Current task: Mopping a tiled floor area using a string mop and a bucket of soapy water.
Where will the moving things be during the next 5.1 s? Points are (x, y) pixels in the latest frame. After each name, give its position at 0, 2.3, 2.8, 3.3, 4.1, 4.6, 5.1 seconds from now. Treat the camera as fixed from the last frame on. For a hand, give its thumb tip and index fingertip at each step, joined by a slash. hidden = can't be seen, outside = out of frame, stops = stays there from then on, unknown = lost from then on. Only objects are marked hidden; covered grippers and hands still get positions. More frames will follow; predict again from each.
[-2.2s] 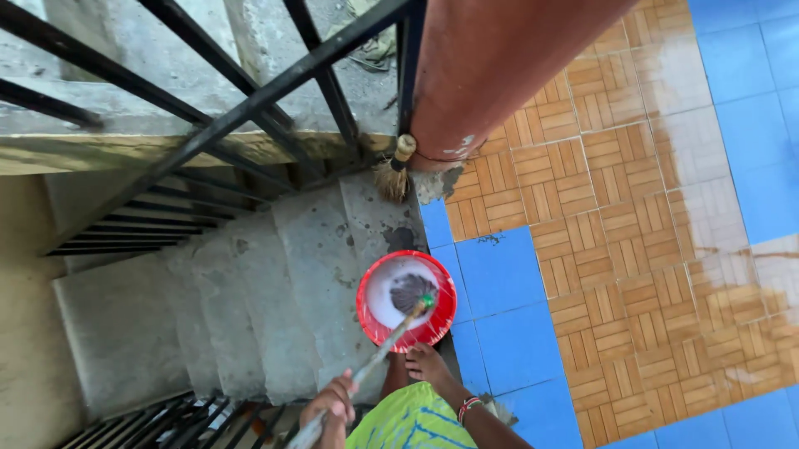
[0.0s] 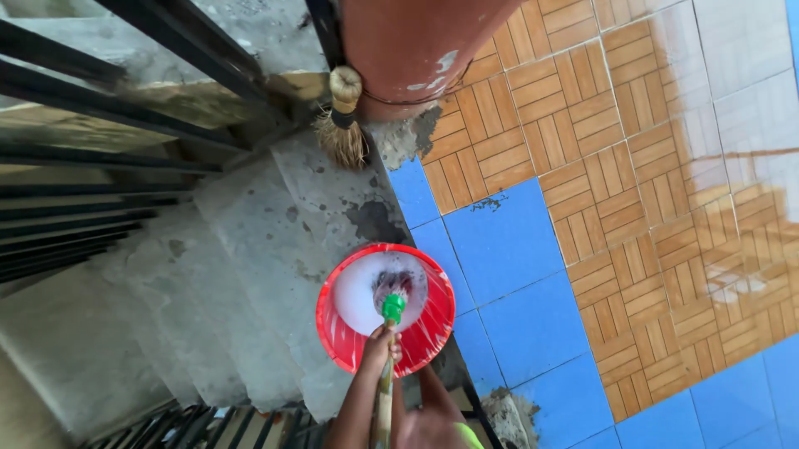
string mop with wooden handle: (388, 349) (374, 367) (383, 377) (391, 344) (402, 367) (395, 379) (348, 385)
right hand: (428, 407)/(418, 399) (397, 357)/(378, 345) (363, 325)/(356, 329) (354, 309)/(362, 292) (390, 324)/(386, 305) (379, 332)/(386, 297) (371, 372)/(359, 329)

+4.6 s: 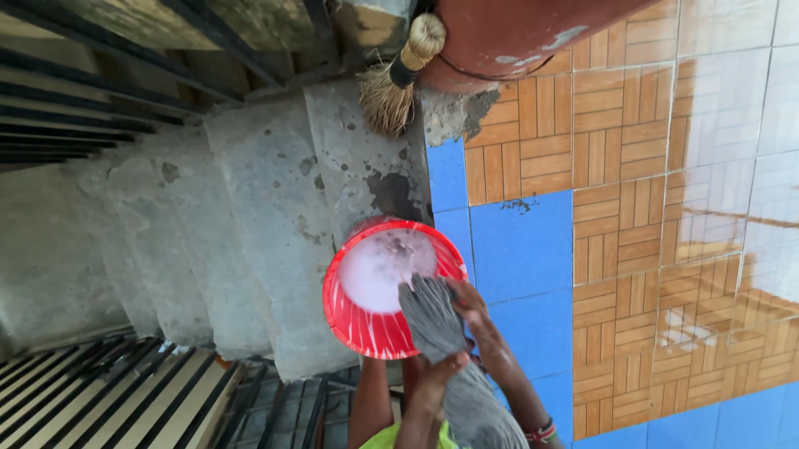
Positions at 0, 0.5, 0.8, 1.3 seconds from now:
string mop with wooden handle: (459, 380) (412, 380) (404, 375) (415, 373)
left hand: (469, 371)/(448, 323) (380, 405)/(434, 347) (379, 385)/(417, 363) (408, 387)/(418, 369)
right hand: (449, 324)/(453, 288) (434, 369)/(425, 317) (453, 324)/(435, 287) (400, 322)/(402, 309)

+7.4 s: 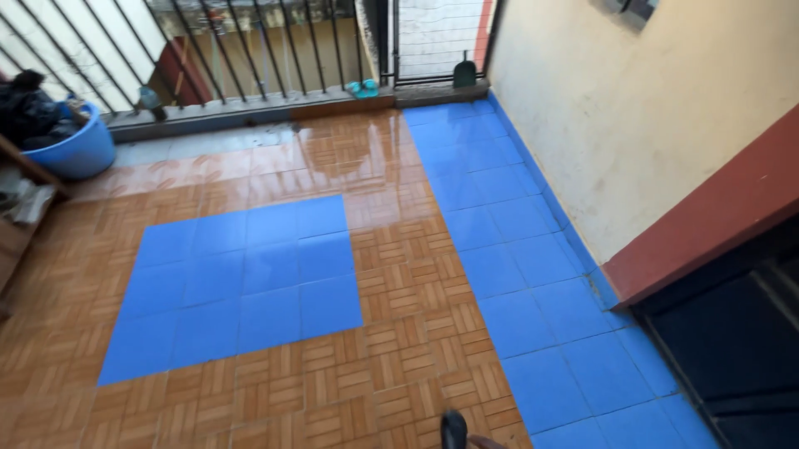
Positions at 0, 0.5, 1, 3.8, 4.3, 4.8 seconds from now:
string mop with wooden handle: hidden hidden hidden (429, 78) (409, 43) (390, 10)

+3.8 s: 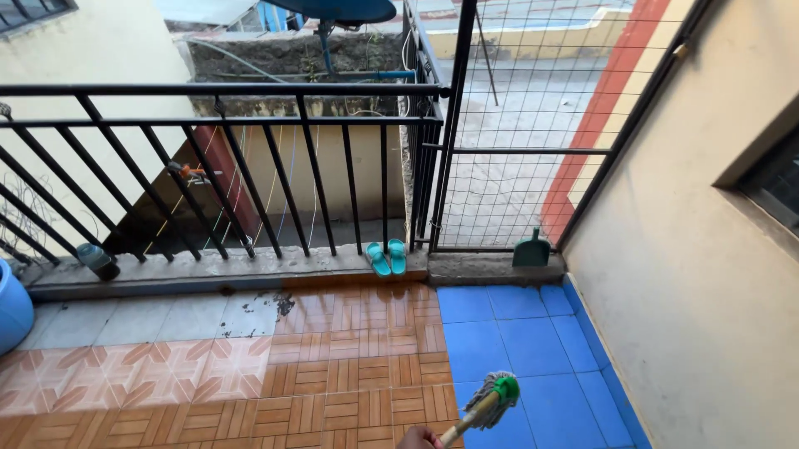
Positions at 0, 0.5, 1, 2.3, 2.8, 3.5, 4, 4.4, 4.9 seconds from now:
string mop with wooden handle: (474, 413) (437, 315) (406, 235) (412, 223) (408, 250) (430, 236) (472, 237) (468, 265) (564, 249)

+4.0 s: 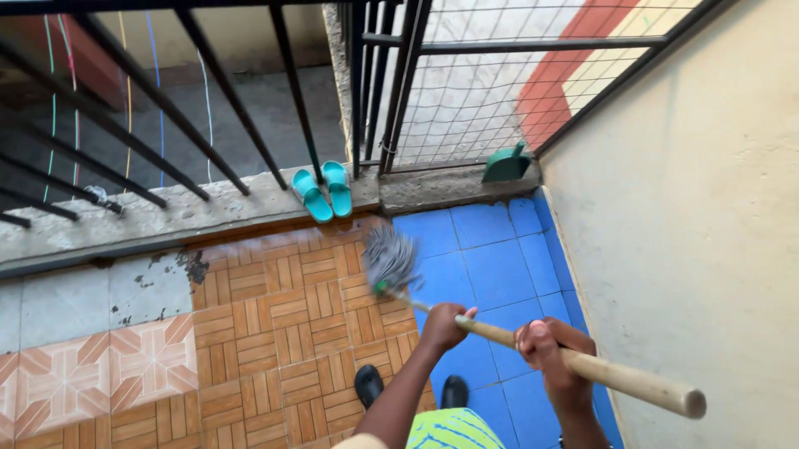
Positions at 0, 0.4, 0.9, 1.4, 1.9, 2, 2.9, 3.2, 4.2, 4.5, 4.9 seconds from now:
string mop with wooden handle: (459, 321) (447, 341) (589, 317) (698, 321) (600, 277) (590, 270) (646, 272) (613, 280) (764, 379) (757, 412) (677, 405)
left hand: (477, 311)/(464, 324) (450, 330)/(443, 342) (566, 299)/(558, 314) (683, 326)/(672, 329) (578, 282)/(574, 283) (563, 271)/(557, 276) (633, 294)/(629, 292) (594, 298)/(588, 295) (739, 399)/(728, 389) (725, 428)/(715, 421) (649, 408)/(642, 405)
right hand: (536, 324)/(528, 350) (527, 310)/(532, 322) (697, 345)/(708, 371) (798, 350)/(790, 365) (703, 290)/(697, 301) (685, 285)/(682, 297) (722, 289)/(724, 302) (710, 285)/(715, 303) outside outside outside

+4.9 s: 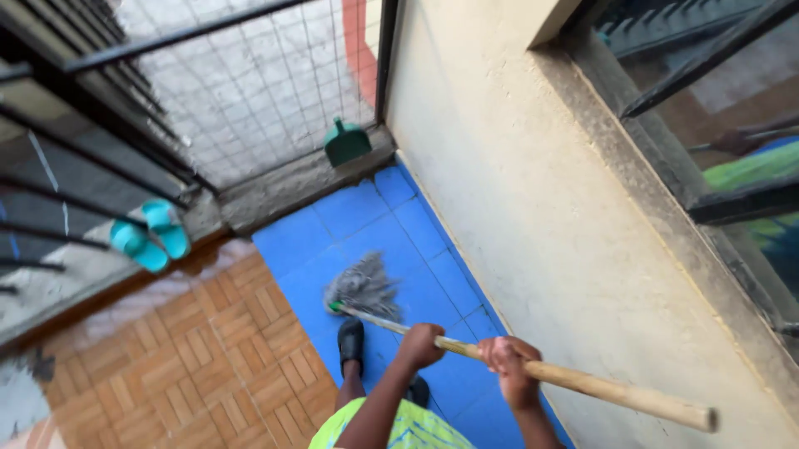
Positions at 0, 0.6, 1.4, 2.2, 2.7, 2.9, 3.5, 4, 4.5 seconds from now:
string mop with wooden handle: (437, 340) (430, 390) (540, 394) outside (534, 443) outside outside outside outside
left hand: (444, 344)/(439, 344) (433, 382)/(424, 384) (555, 385)/(541, 389) (406, 437)/(401, 445) (542, 420)/(533, 425) outside/(566, 446) outside outside (529, 442)/outside
right hand: (503, 340)/(507, 368) (466, 411)/(485, 423) (609, 435)/(601, 446) outside outside outside outside outside outside

